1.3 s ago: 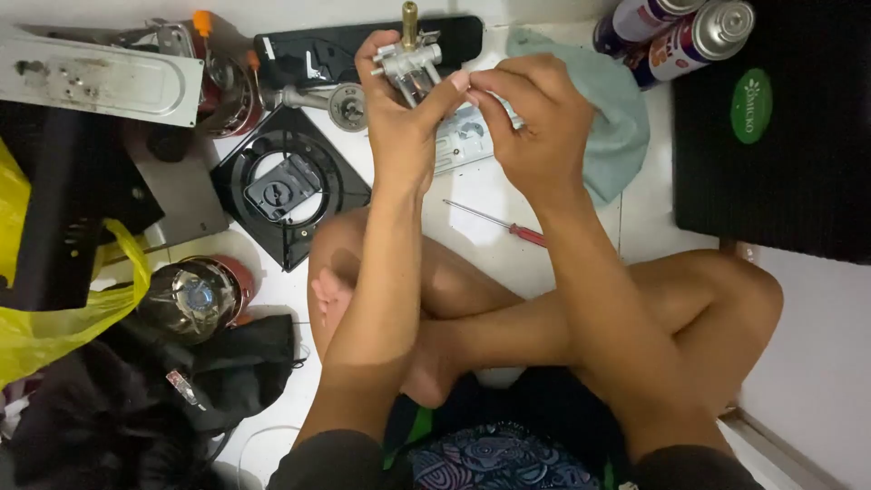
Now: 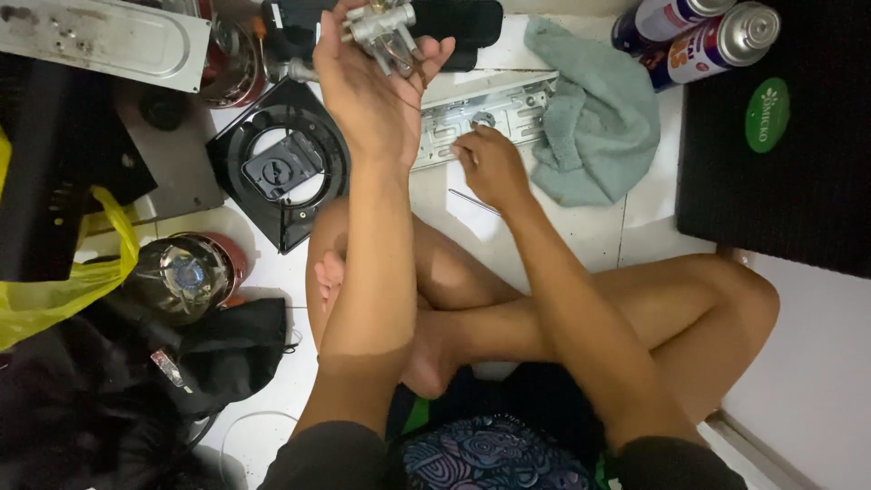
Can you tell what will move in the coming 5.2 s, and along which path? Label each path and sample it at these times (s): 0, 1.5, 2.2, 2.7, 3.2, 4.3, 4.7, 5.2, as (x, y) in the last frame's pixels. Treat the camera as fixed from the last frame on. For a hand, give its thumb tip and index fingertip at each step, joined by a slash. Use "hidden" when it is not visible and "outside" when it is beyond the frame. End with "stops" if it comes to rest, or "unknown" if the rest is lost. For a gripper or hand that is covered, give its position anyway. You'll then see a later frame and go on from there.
silver gas valve with brass stem: (381, 30) (454, 50) (471, 61) (472, 65) (484, 66) (468, 81) (469, 78) (475, 75)
red-handled screwdriver: (487, 207) (500, 185) (501, 187) (503, 191) (510, 202) (513, 212) (503, 212) (502, 208)
left hand: (324, 30)/outside (412, 30)/(442, 9) (427, 32)/(462, 27) (432, 34)/(460, 29) (444, 38)/(467, 25) (432, 56)/(450, 44) (430, 50)/(448, 40) (440, 53)/(454, 38)
right hand: (459, 153)/(456, 148) (519, 218)/(502, 232) (519, 214)/(499, 231) (519, 215)/(498, 233) (528, 219)/(512, 254) (530, 234)/(509, 260) (525, 231)/(501, 269) (523, 219)/(519, 264)

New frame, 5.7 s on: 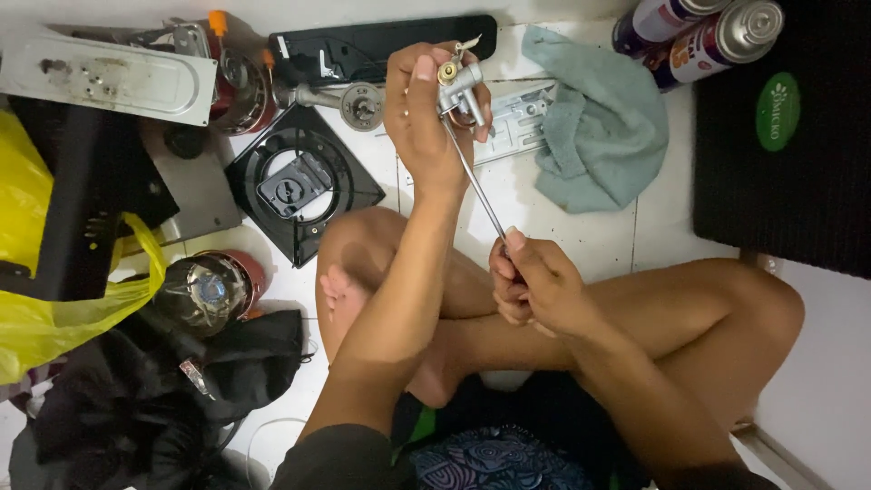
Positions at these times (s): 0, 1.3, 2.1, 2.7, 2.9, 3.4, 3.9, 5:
silver gas valve with brass stem: (457, 87) (450, 77) (457, 78) (469, 77) (472, 73) (473, 78) (486, 90) (479, 93)
red-handled screwdriver: (493, 216) (494, 205) (508, 205) (502, 208) (500, 207) (505, 208) (501, 221) (503, 220)
left hand: (425, 67)/(438, 59) (402, 71)/(434, 51) (401, 73)/(442, 52) (423, 68)/(454, 49) (428, 69)/(458, 49) (427, 74)/(459, 51) (445, 78)/(473, 60) (437, 82)/(460, 62)
right hand: (514, 233)/(512, 275) (524, 223)/(514, 268) (542, 223)/(516, 256) (533, 232)/(488, 250) (519, 242)/(490, 259) (534, 225)/(496, 267) (503, 243)/(496, 257) (515, 243)/(503, 252)

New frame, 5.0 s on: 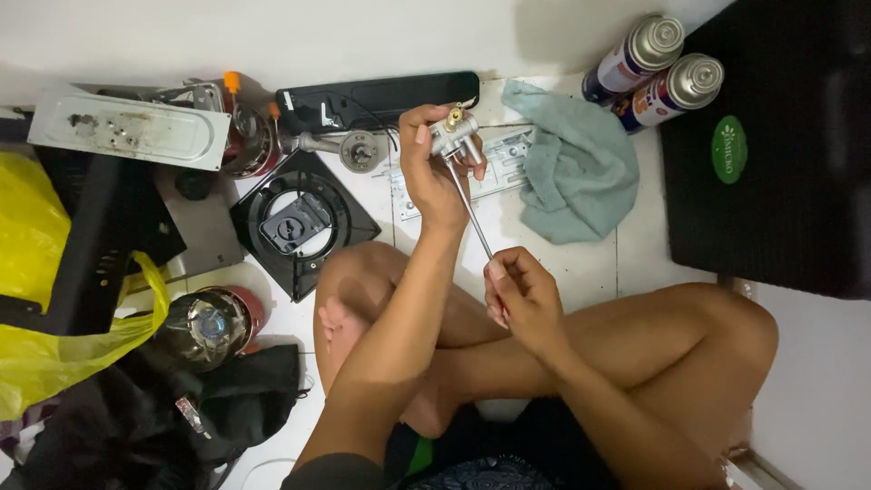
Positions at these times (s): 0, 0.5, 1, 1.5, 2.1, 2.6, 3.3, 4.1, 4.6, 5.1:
silver gas valve with brass stem: (455, 135) (450, 125) (443, 127) (441, 124) (440, 124) (438, 121) (438, 116) (426, 115) (435, 119) (433, 120)
red-handled screwdriver: (485, 245) (489, 235) (486, 236) (490, 232) (491, 228) (492, 230) (495, 229) (490, 247) (491, 262) (491, 262)
left hand: (418, 127)/(437, 111) (434, 147)/(438, 105) (428, 157)/(429, 108) (431, 155)/(427, 103) (428, 154)/(424, 104) (437, 149)/(421, 101) (435, 139)/(418, 97) (423, 133)/(408, 97) (430, 137)/(415, 101) (436, 129)/(414, 109)
right hand: (496, 265)/(487, 274) (508, 260)/(491, 264) (490, 274)/(502, 255) (502, 264)/(501, 250) (496, 264)/(508, 247) (498, 267)/(509, 250) (505, 266)/(510, 250) (496, 254)/(498, 249) (489, 200)/(509, 181) (454, 151)/(452, 155)

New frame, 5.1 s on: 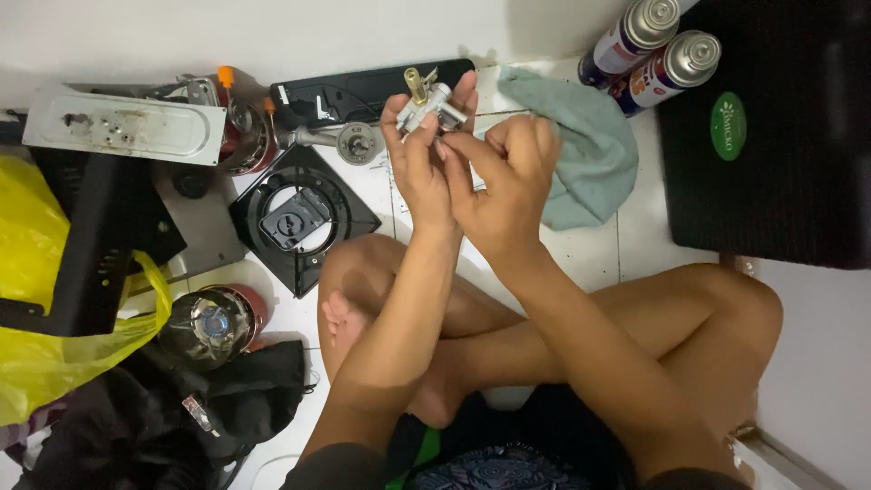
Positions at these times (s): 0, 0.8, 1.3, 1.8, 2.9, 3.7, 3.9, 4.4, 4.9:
left hand: (431, 117)/(407, 97) (433, 126)/(409, 95) (420, 135)/(404, 95) (421, 135)/(402, 99) (424, 137)/(415, 91) (430, 127)/(426, 98) (432, 128)/(428, 96) (436, 123)/(434, 88) (450, 139)/(428, 88)
right hand: (449, 137)/(448, 141) (449, 138)/(444, 138) (456, 141)/(450, 134) (464, 140)/(441, 110) (448, 136)/(446, 106) (451, 125)/(450, 120) (456, 123)/(453, 121) (456, 115)/(455, 111) (467, 111)/(465, 99)

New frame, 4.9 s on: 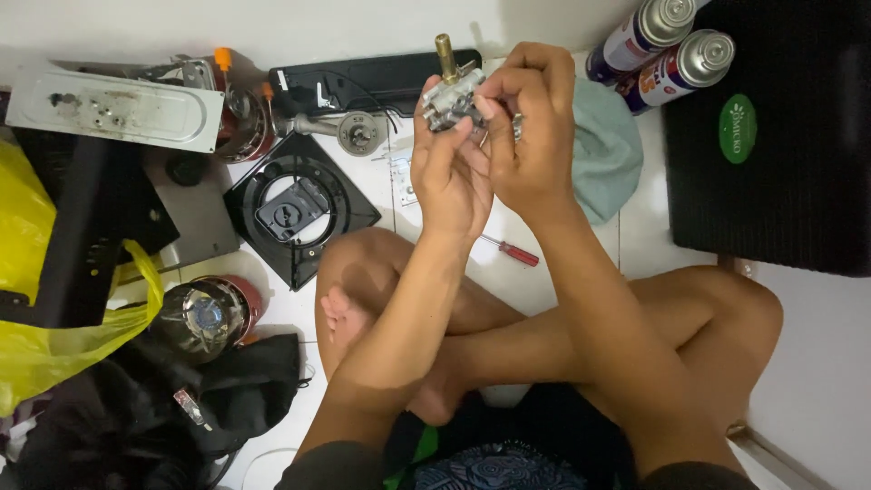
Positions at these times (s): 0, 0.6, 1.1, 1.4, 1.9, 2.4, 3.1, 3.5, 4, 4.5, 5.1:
small metal bracket: hidden hidden (513, 112) (525, 109) (539, 99) (538, 100) (535, 99) (527, 101) (523, 87) (540, 90) (530, 117)
left hand: (462, 131)/(439, 76) (486, 136)/(433, 81) (503, 134)/(428, 78) (506, 133)/(428, 77) (504, 140)/(441, 78) (510, 132)/(444, 78) (508, 133)/(444, 78) (511, 132)/(434, 79) (507, 134)/(440, 83) (512, 135)/(442, 80) (512, 143)/(448, 86)
right hand: (484, 102)/(483, 90) (500, 102)/(497, 89) (522, 111)/(520, 104) (532, 114)/(530, 93) (552, 102)/(549, 90) (548, 106)/(547, 92) (550, 102)/(549, 96) (538, 105)/(536, 89) (536, 102)/(531, 86) (554, 97)/(551, 82) (537, 125)/(540, 117)

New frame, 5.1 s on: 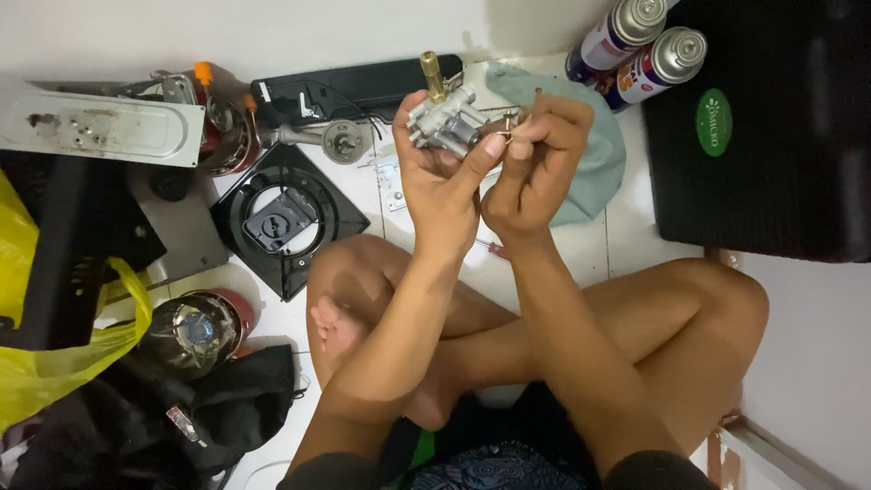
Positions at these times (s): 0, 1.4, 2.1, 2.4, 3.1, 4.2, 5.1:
silver gas valve with brass stem: (444, 117) (438, 119) (431, 117) (431, 115) (326, 94) (361, 91) (463, 120)
small metal bracket: (509, 127) (497, 141) (493, 138) (487, 134) (387, 95) (422, 103) (519, 154)
left hand: (495, 151)/(428, 97) (481, 160)/(420, 97) (479, 152)/(416, 94) (484, 153)/(414, 92) (392, 109)/(296, 75) (427, 125)/(336, 74) (506, 158)/(446, 96)
right hand: (517, 134)/(519, 127) (500, 156)/(507, 157) (496, 161)/(500, 158) (493, 156)/(495, 152) (510, 147)/(506, 143) (474, 147)/(478, 125) (527, 169)/(533, 169)

